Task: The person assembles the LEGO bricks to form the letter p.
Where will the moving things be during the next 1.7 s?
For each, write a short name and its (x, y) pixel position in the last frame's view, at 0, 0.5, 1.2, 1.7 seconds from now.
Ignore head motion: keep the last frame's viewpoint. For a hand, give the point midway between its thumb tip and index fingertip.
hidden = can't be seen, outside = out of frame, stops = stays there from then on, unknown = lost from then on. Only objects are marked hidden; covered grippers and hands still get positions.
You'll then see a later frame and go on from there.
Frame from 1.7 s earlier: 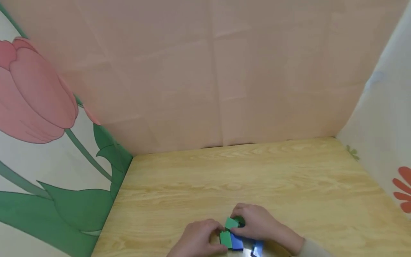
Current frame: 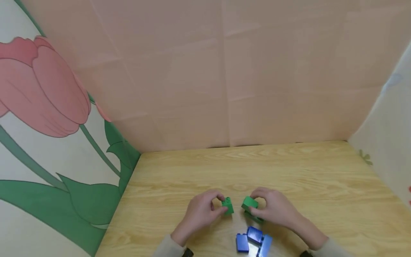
green square brick: (228, 206) (228, 188) (232, 179) (233, 177)
green square brick: (250, 204) (261, 199) (269, 201) (270, 200)
left hand: (235, 206) (235, 189) (239, 179) (239, 175)
right hand: (256, 205) (268, 200) (275, 202) (276, 202)

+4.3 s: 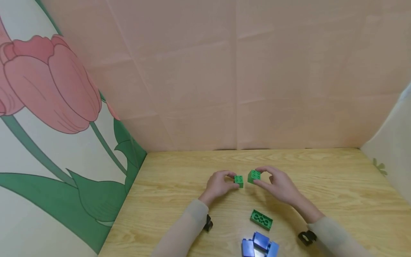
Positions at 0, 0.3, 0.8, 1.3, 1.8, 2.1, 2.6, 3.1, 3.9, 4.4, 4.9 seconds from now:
green square brick: (254, 176) (250, 175) (243, 174) (240, 175) stops
right hand: (262, 176) (257, 174) (249, 173) (248, 173) (247, 173) (246, 174) (245, 174) (245, 175) (253, 173) (265, 184) (270, 202)

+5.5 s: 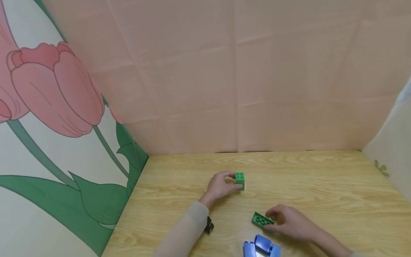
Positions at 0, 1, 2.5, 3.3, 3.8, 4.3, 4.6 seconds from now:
long green brick: (263, 221) (266, 213) (266, 215) (266, 214) (267, 208) (262, 195) (258, 185)
right hand: (273, 223) (275, 219) (278, 217) (278, 219) (279, 211) (275, 197) (270, 186)

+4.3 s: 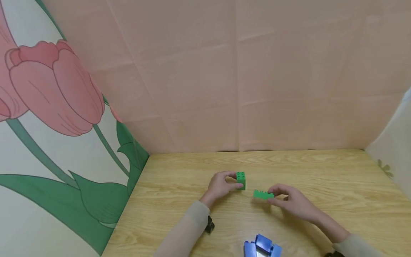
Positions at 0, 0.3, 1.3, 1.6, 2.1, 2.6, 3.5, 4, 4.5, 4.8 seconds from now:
long green brick: (263, 195) (259, 184) (248, 172) (247, 172) stops
right hand: (276, 197) (271, 186) (258, 174) (257, 174) (255, 175) (256, 176) (260, 179) (264, 189) (266, 215) (265, 228)

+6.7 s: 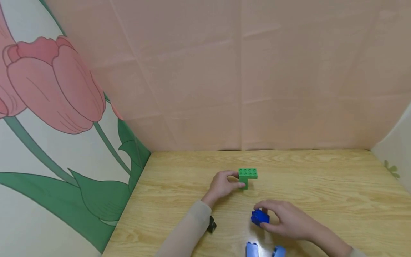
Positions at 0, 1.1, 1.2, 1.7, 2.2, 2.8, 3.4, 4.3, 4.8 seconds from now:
blue square brick: (260, 218) (252, 192) (252, 189) (249, 182) (248, 172) (246, 168) stops
right hand: (264, 217) (260, 192) (259, 189) (257, 182) (256, 172) (255, 167) stops

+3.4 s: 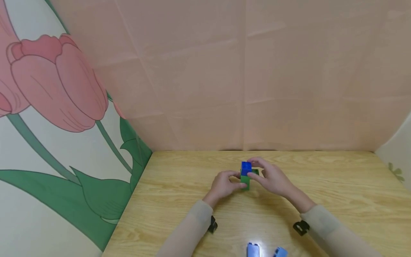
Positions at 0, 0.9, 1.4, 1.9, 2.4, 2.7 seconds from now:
right hand: (255, 168) (254, 170) (254, 169) (259, 168) (265, 181) (263, 196)

